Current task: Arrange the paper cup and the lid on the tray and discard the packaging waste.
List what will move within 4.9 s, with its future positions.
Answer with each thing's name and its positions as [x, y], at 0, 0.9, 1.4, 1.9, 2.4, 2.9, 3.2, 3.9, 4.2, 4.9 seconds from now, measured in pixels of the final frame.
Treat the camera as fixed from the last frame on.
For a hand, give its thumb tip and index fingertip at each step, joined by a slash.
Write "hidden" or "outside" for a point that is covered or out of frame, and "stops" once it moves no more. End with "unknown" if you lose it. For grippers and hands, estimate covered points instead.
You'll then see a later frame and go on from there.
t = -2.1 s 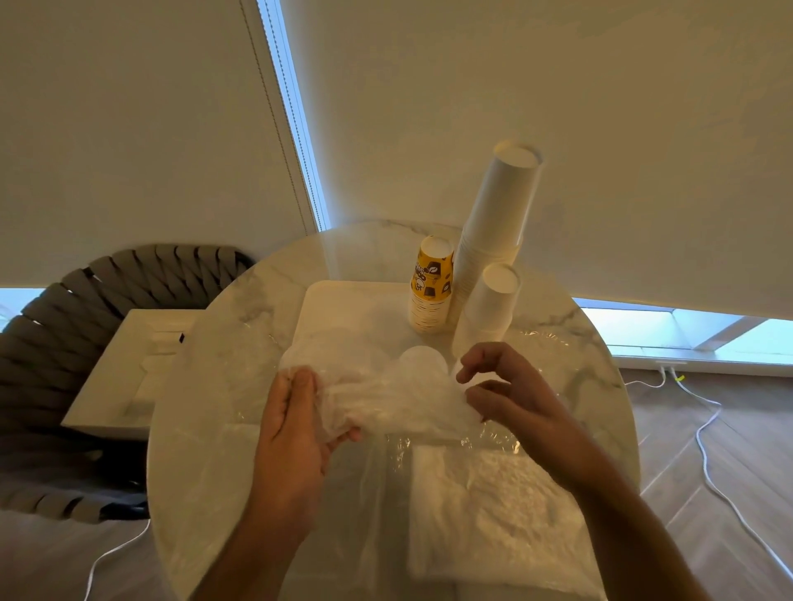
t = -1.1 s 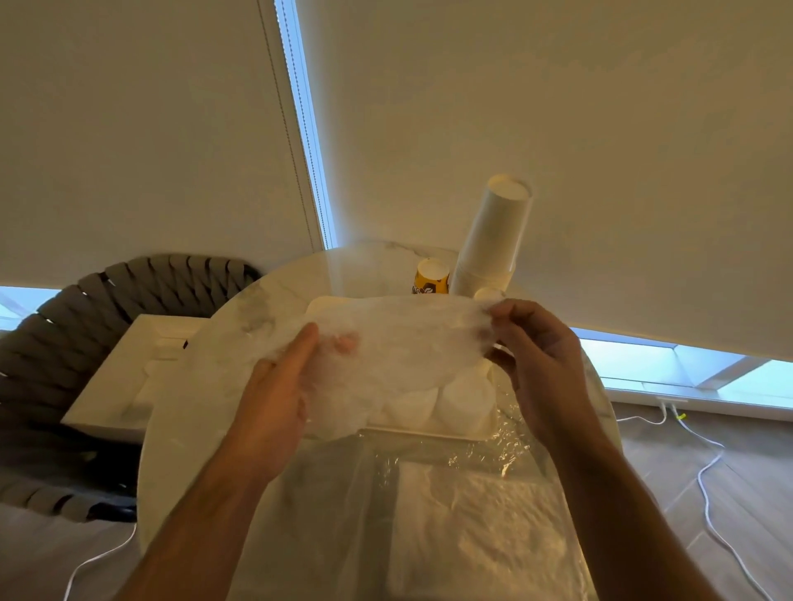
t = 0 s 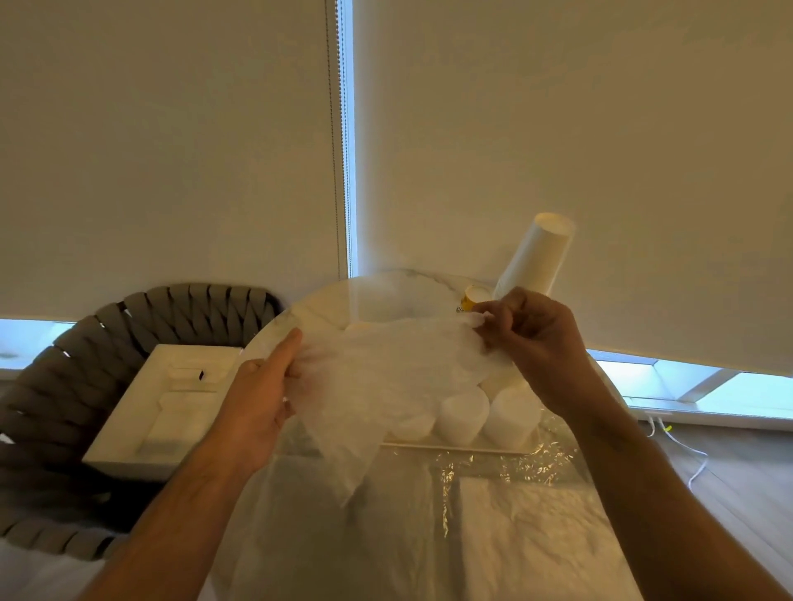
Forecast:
translucent plastic bag: [382, 378] [377, 361] [371, 360] [368, 381] [367, 364] [356, 378] [347, 380] [341, 384] [337, 388] [327, 397]
left hand: [302, 331]/[322, 353] [295, 336]/[311, 337] [284, 338]/[306, 343] [286, 348]/[293, 330] [288, 364]/[282, 316] [262, 332]/[279, 340] [256, 328]/[276, 332] [249, 335]/[268, 338] [247, 350]/[261, 343] [240, 349]/[253, 342]
right hand: [474, 329]/[499, 340] [474, 343]/[463, 296] [465, 353]/[461, 339] [465, 335]/[464, 313] [485, 317]/[504, 314] [479, 339]/[460, 334] [464, 364]/[422, 374] [441, 348]/[440, 335] [432, 363]/[448, 337] [426, 359]/[423, 358]

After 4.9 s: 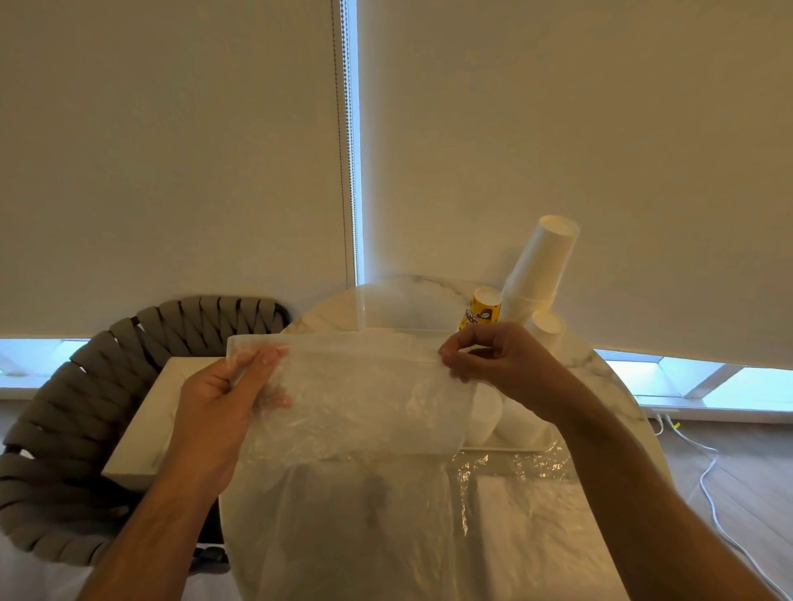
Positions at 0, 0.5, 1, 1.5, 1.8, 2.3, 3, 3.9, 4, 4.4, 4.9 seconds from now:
translucent plastic bag: [353, 397] [369, 385] [382, 383] [364, 384] [382, 352] [381, 352] [386, 387] [384, 383] [380, 395] [370, 487] [364, 522]
left hand: [272, 353]/[283, 346] [270, 350]/[293, 357] [295, 354]/[308, 351] [250, 332]/[274, 336] [309, 392]/[250, 299] [299, 427]/[293, 309] [312, 395]/[320, 319] [284, 460]/[296, 361] [290, 450]/[296, 370] [286, 526]/[290, 417] [300, 566]/[297, 455]
right hand: [445, 357]/[441, 357] [471, 320]/[480, 321] [469, 356]/[470, 311] [473, 401]/[461, 317] [481, 371]/[479, 295] [495, 395]/[484, 301] [480, 404]/[471, 304] [478, 468]/[469, 334] [472, 479]/[463, 346] [437, 556]/[437, 427] [413, 530]/[421, 458]

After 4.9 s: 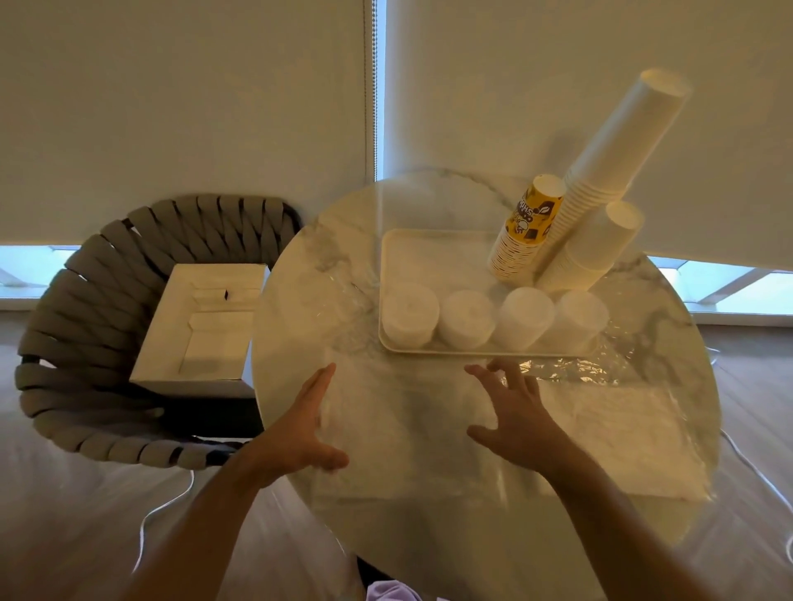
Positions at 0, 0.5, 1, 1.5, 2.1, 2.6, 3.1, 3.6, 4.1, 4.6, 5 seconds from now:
stack of white lids: [410, 315] [410, 315] [410, 315] [410, 315] [410, 315] [410, 315] [411, 312] [405, 294] [406, 252] [408, 238] [409, 238]
stack of white lids: [467, 318] [467, 318] [467, 318] [467, 318] [467, 318] [467, 318] [461, 317] [455, 291] [451, 254] [449, 241] [449, 242]
left hand: [355, 467]/[335, 364] [352, 465]/[331, 370] [414, 434]/[416, 373] [360, 487]/[385, 383] [375, 437]/[377, 375] [421, 335]/[425, 287] [418, 328]/[423, 316] [415, 300]/[421, 291] [414, 261]/[419, 253] [416, 244]/[419, 230] [414, 245]/[416, 233]
right hand: [463, 433]/[467, 364] [439, 441]/[433, 386] [423, 447]/[422, 373] [461, 486]/[430, 380] [466, 462]/[440, 380] [476, 340]/[469, 316] [478, 351]/[458, 301] [463, 316]/[454, 268] [446, 279]/[453, 238] [450, 264]/[455, 231] [451, 267]/[455, 231]

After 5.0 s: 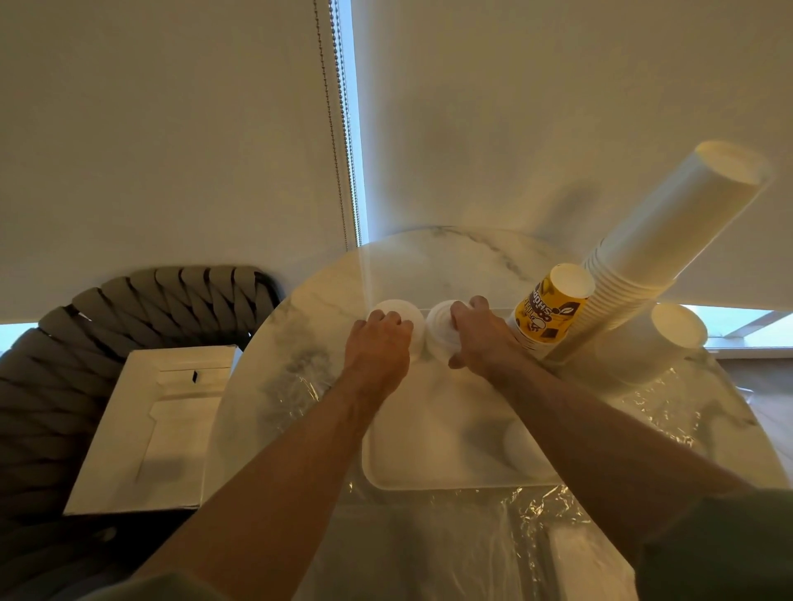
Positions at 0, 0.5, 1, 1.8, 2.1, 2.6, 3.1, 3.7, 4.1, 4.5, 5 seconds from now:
stack of white lids: [525, 446] [525, 446] [558, 441] [489, 424] [417, 394] [396, 373] stops
stack of white lids: hidden hidden [632, 426] [550, 421] [477, 391] [453, 375] stops
yellow printed paper cup stack: [549, 311] [549, 311] [549, 311] [549, 311] [549, 311] [549, 311] [549, 311] [549, 311] [549, 311] [549, 311] [568, 323]
left hand: [403, 342]/[406, 323] [432, 358]/[434, 323] [576, 506]/[584, 464] [509, 473]/[530, 414] [438, 434]/[448, 383] [409, 411]/[419, 369] [407, 416]/[413, 368] [411, 424]/[418, 370] [458, 445]/[466, 399] [548, 384]/[537, 331] [602, 301]/[562, 235]
right hand: [451, 366]/[454, 318] [464, 336]/[457, 312] [625, 421]/[637, 401] [543, 460]/[561, 413] [471, 430]/[483, 384] [444, 404]/[457, 362] [446, 406]/[458, 362] [460, 417]/[472, 366] [550, 415]/[561, 378] [649, 349]/[737, 302] [640, 353]/[677, 296]

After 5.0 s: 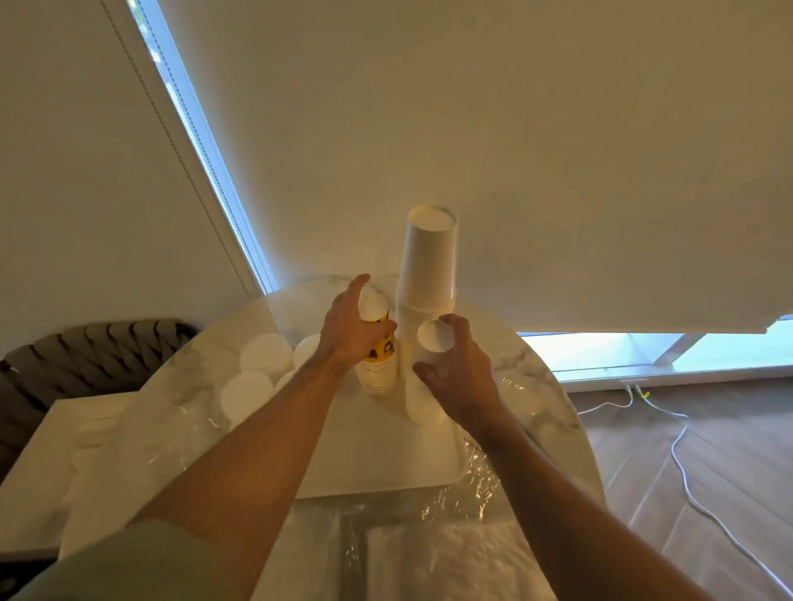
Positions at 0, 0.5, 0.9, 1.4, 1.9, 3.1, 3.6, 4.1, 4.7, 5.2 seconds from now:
yellow printed paper cup stack: [377, 343] [365, 402] [336, 468] [329, 441] [329, 441] [329, 441] [329, 441] [329, 441] [325, 426] [334, 403]
short white paper cup stack: [430, 369] [423, 374] [387, 383] [392, 397] [391, 394] [391, 360] [390, 352] stops
left hand: [395, 323]/[366, 275] [386, 380]/[361, 337] [387, 383]/[369, 330] [395, 374]/[398, 335] [396, 373]/[398, 329] [400, 340]/[386, 301] [400, 328]/[386, 293] [360, 358]/[371, 328] [362, 397]/[351, 351] [355, 371]/[349, 338]
right hand: [417, 362]/[443, 315] [408, 378]/[432, 324] [371, 418]/[385, 329] [397, 318]/[443, 259] [406, 317]/[435, 263] [391, 400]/[409, 365] [393, 390]/[409, 358] [405, 453]/[400, 413] [355, 456]/[372, 409] [354, 438]/[369, 397]

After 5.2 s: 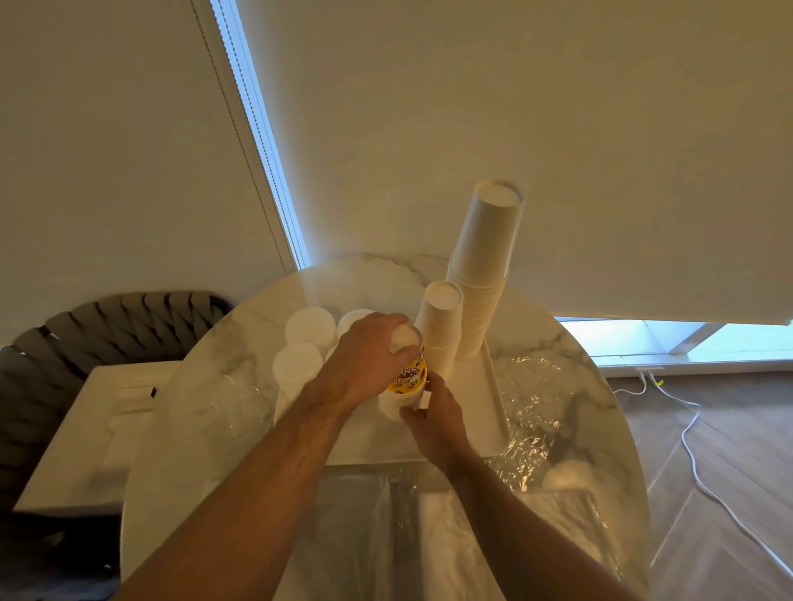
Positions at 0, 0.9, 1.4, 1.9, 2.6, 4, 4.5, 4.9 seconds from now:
yellow printed paper cup stack: [404, 373] [400, 363] [401, 375] [401, 375] [403, 363] [397, 358] stops
left hand: [418, 344]/[409, 313] [411, 331]/[401, 303] [431, 319]/[438, 281] [436, 323]/[442, 293] [407, 348]/[425, 288] [308, 563]/[329, 533] [307, 566]/[325, 539] [302, 545]/[317, 502]
right hand: [404, 410]/[417, 371] [412, 415]/[417, 370] [441, 397]/[456, 357] [439, 395]/[452, 354] [429, 408]/[427, 381] [367, 503]/[369, 492] [361, 511]/[366, 494] [354, 502]/[350, 500]

